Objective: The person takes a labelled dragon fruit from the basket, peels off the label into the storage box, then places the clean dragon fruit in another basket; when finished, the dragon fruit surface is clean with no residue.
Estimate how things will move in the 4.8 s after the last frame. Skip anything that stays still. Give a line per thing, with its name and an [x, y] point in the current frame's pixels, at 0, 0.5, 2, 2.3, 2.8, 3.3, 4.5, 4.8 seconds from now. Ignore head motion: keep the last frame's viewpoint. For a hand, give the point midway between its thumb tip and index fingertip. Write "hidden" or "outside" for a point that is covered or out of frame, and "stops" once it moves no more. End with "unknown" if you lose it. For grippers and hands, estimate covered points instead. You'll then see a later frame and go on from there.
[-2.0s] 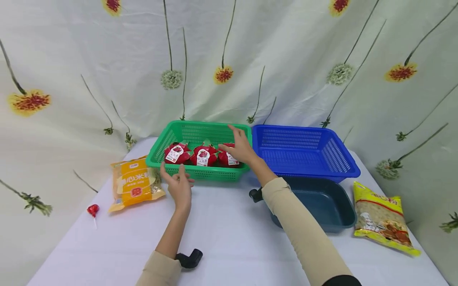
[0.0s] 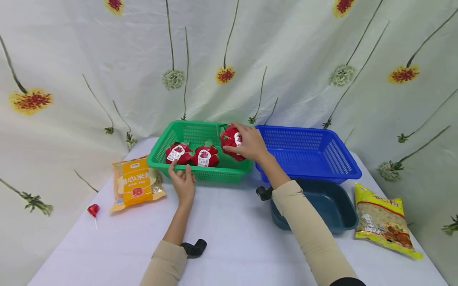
red dragon fruit: [233, 142] [249, 195] [231, 211] [234, 209] [234, 212] [231, 211] [226, 204] [226, 204]
white printed fruit label: [238, 140] [263, 200] [244, 214] [243, 212] [242, 212] [241, 213] [235, 206] [235, 205]
left hand: [173, 162] [174, 162] [208, 180] [227, 202] [227, 208] [226, 207] [219, 203] [220, 203]
right hand: [219, 136] [236, 197] [233, 209] [233, 208] [232, 209] [230, 209] [235, 197] [237, 197]

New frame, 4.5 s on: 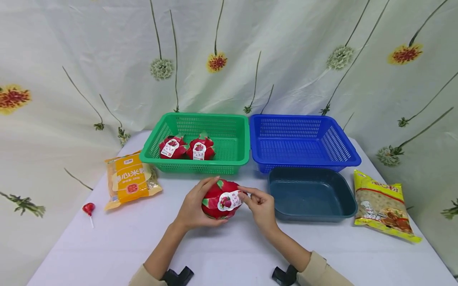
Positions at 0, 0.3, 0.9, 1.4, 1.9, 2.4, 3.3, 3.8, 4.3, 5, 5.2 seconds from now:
white printed fruit label: [230, 201] [230, 200] [230, 203] [291, 187] [306, 195] [299, 198] stops
right hand: [230, 191] [232, 192] [234, 197] [293, 178] [300, 183] [289, 188] [286, 193] [287, 192] [287, 193] [312, 164] [331, 155]

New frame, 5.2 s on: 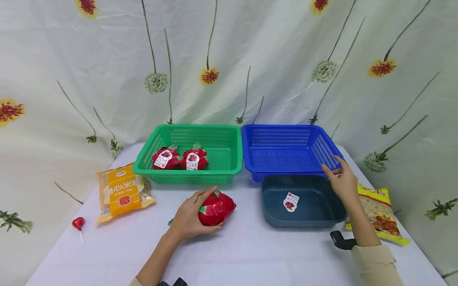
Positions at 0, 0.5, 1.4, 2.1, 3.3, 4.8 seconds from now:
red dragon fruit: [215, 208] [215, 208] [221, 193] [288, 115] [281, 154] [298, 156]
left hand: [209, 207] [209, 206] [214, 189] [278, 110] [279, 144] [289, 152]
right hand: [320, 160] [330, 163] [327, 163] unknown

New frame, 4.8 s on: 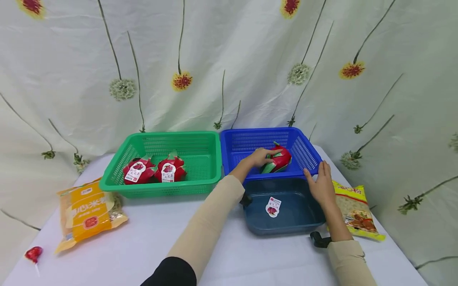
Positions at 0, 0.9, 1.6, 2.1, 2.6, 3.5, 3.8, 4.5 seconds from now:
red dragon fruit: [278, 159] [291, 157] stops
white printed fruit label: [168, 172] [168, 172] [168, 172] [168, 172] [168, 172] [169, 167] [174, 166] [178, 164]
left hand: [268, 155] [278, 154] [148, 142] [115, 183] [117, 183] stops

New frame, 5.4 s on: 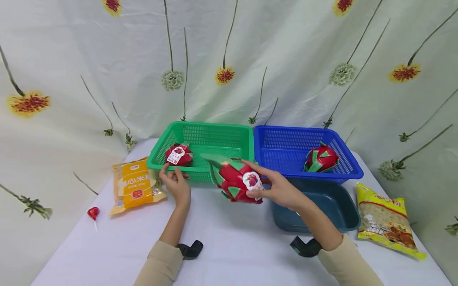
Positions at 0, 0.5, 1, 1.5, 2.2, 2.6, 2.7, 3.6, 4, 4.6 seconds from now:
red dragon fruit: [238, 181] [243, 217] [234, 208] [232, 207] [230, 211] [229, 208] [229, 208] [230, 207] [231, 207] [227, 203]
white printed fruit label: [253, 183] [254, 221] [246, 210] [243, 209] [239, 212] [238, 208] [239, 208] [239, 208] [238, 212] [308, 204]
left hand: [163, 165] [163, 164] [163, 164] [184, 165] [225, 209] [222, 207] [223, 206] [224, 206] [223, 204] [220, 201]
right hand: [237, 176] [237, 213] [235, 204] [234, 203] [231, 207] [241, 201] [241, 201] [242, 203] [240, 214] [305, 193]

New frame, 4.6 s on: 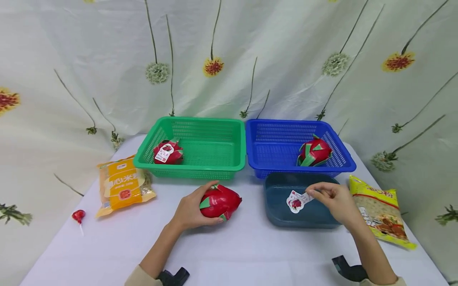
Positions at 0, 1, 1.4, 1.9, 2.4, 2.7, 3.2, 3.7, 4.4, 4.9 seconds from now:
red dragon fruit: [219, 202] [220, 203] [219, 203] [220, 202] [219, 203] [219, 202] [219, 202] [241, 180] [281, 121] [279, 139]
left hand: [211, 200] [211, 200] [211, 200] [211, 200] [211, 200] [211, 200] [210, 199] [232, 176] [275, 112] [274, 126]
right hand: [298, 189] [292, 198] [292, 200] [292, 200] [295, 196] [316, 171] [332, 161] stops

